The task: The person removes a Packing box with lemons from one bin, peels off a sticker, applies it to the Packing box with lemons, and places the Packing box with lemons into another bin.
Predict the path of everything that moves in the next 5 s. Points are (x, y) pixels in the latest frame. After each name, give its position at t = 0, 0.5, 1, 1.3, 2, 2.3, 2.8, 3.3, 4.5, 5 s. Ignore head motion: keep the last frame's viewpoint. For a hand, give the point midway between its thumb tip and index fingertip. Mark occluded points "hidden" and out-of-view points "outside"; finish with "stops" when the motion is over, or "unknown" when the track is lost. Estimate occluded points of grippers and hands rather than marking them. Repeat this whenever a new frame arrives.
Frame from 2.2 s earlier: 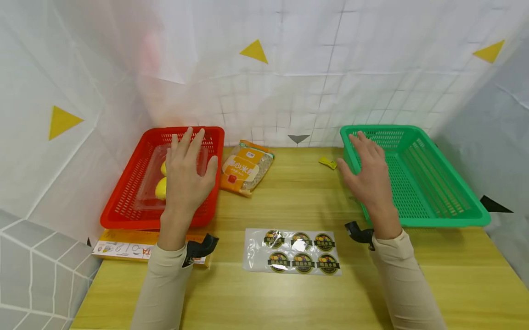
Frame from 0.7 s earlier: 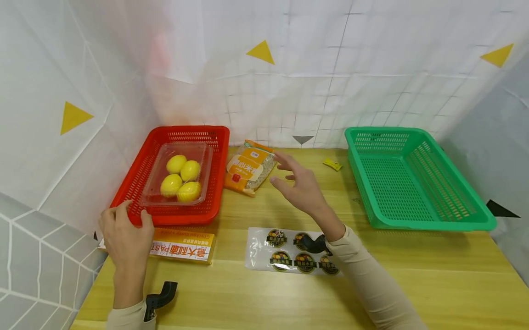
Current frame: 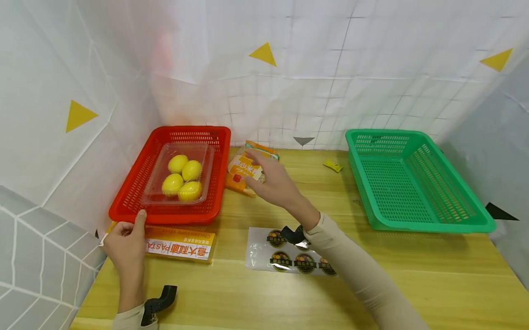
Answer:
clear plastic box of lemons: (179, 175) (179, 175) (179, 175) (179, 175) (178, 175) (178, 174) (179, 174) (176, 172) (167, 166) (170, 162)
right hand: (248, 163) (229, 161) (212, 161) (204, 157) (204, 161) (206, 167) (205, 168) (207, 169) (193, 159) (196, 155)

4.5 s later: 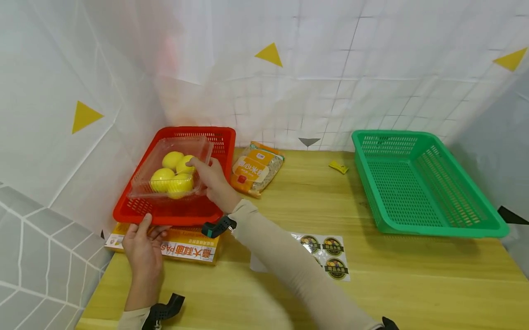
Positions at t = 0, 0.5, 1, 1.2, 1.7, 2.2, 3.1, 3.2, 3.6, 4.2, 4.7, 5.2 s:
clear plastic box of lemons: (172, 168) (175, 164) (180, 163) (180, 163) (183, 163) (188, 166) (196, 169) (198, 169) (201, 171) (204, 170) (208, 171) (213, 170)
right hand: (198, 160) (201, 156) (207, 155) (211, 155) (215, 155) (219, 158) (230, 162) (232, 162) (235, 165) (239, 165) (241, 164) (246, 162)

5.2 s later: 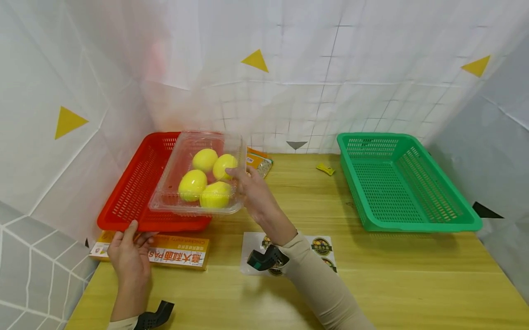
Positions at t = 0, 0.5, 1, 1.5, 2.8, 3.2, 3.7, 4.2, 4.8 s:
clear plastic box of lemons: (203, 173) (206, 174) (211, 174) (215, 174) (220, 174) (225, 175) (228, 174) (231, 175) (237, 175)
right hand: (235, 165) (240, 166) (244, 168) (248, 166) (252, 167) (256, 169) (259, 169) (262, 169) (267, 172)

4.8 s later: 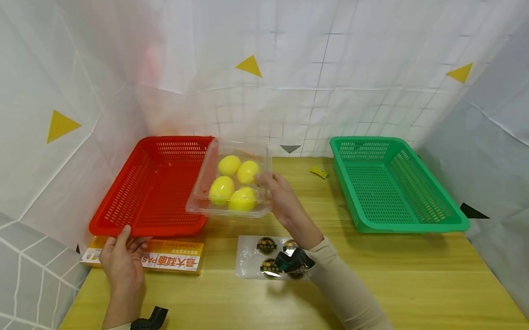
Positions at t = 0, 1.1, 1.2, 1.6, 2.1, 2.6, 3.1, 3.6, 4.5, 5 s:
clear plastic box of lemons: (232, 179) (241, 181) (241, 181) (244, 183) (251, 186) (257, 186) (259, 188) (263, 191) (267, 193) (272, 194)
right hand: (262, 175) (270, 176) (271, 176) (275, 178) (280, 181) (284, 183) (287, 185) (291, 189) (294, 193) (298, 195)

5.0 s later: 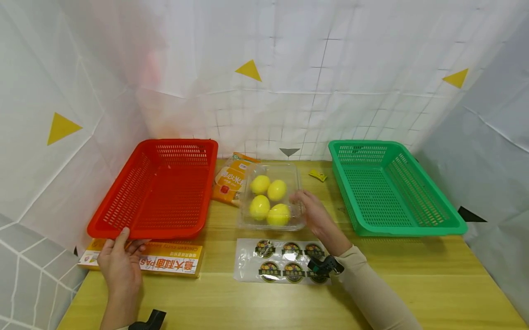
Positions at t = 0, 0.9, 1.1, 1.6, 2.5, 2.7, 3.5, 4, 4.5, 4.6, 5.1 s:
clear plastic box of lemons: (271, 196) (281, 198) (282, 199) (284, 199) (287, 198) (287, 198) (280, 203) (278, 205) stops
left hand: (129, 225) (129, 226) (130, 226) (140, 233) (245, 239) (250, 228) (242, 212) (243, 214) (244, 216) (244, 217) (242, 223)
right hand: (297, 197) (305, 196) (312, 191) (317, 202) (325, 197) (325, 193) (318, 187) (323, 190) (321, 193) (320, 192) (317, 189)

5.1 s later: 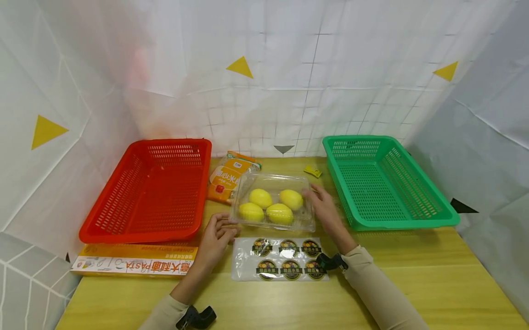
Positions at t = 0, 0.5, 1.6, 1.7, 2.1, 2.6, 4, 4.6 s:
left hand: (238, 222) (239, 222) (239, 223) (239, 222) (241, 224) (240, 225) (247, 236) (251, 239)
right hand: (312, 186) (312, 187) (316, 194) (315, 197) (315, 199) (324, 202) (301, 238) (285, 238)

